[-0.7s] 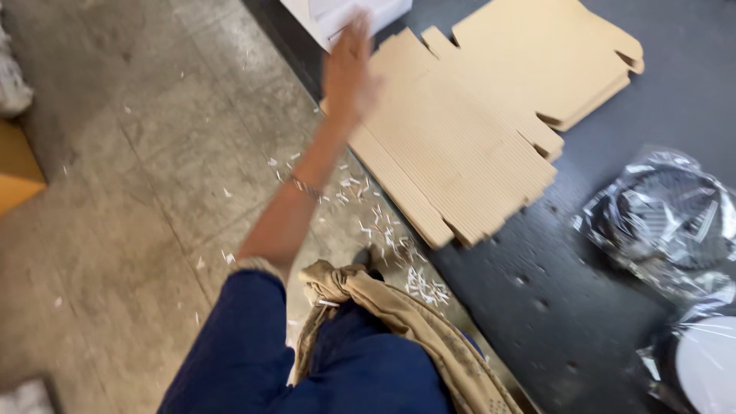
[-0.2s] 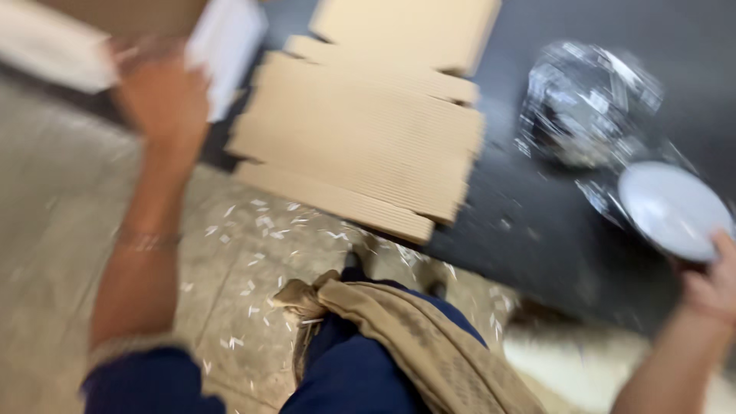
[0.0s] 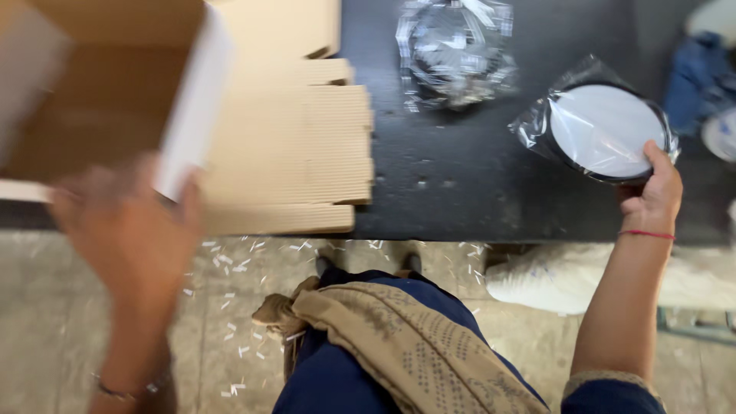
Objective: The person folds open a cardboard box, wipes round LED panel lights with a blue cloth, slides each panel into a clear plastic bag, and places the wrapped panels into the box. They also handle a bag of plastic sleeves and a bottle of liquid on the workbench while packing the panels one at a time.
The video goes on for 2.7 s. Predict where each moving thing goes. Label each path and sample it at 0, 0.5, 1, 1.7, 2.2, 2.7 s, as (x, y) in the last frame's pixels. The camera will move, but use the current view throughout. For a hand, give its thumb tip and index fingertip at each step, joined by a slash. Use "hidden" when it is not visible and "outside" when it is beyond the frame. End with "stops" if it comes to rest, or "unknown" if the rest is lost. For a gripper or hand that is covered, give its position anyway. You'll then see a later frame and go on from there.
white cardboard box with brown interior: (101, 101) (528, 141) (574, 166) (580, 169) (602, 180) (585, 181)
round LED panel in clear plastic bag: (605, 131) outside (579, 167) (575, 185) (575, 185) hidden
left hand: (194, 186)/(166, 188) (572, 234)/(561, 226) (589, 316)/(610, 267) (598, 18)/(580, 6) (554, 132)/(580, 110) (505, 229)/(524, 167)
right hand: (653, 137)/(646, 130) outside (588, 199)/(577, 171) outside (697, 194)/(708, 166) (592, 272)/(626, 219)

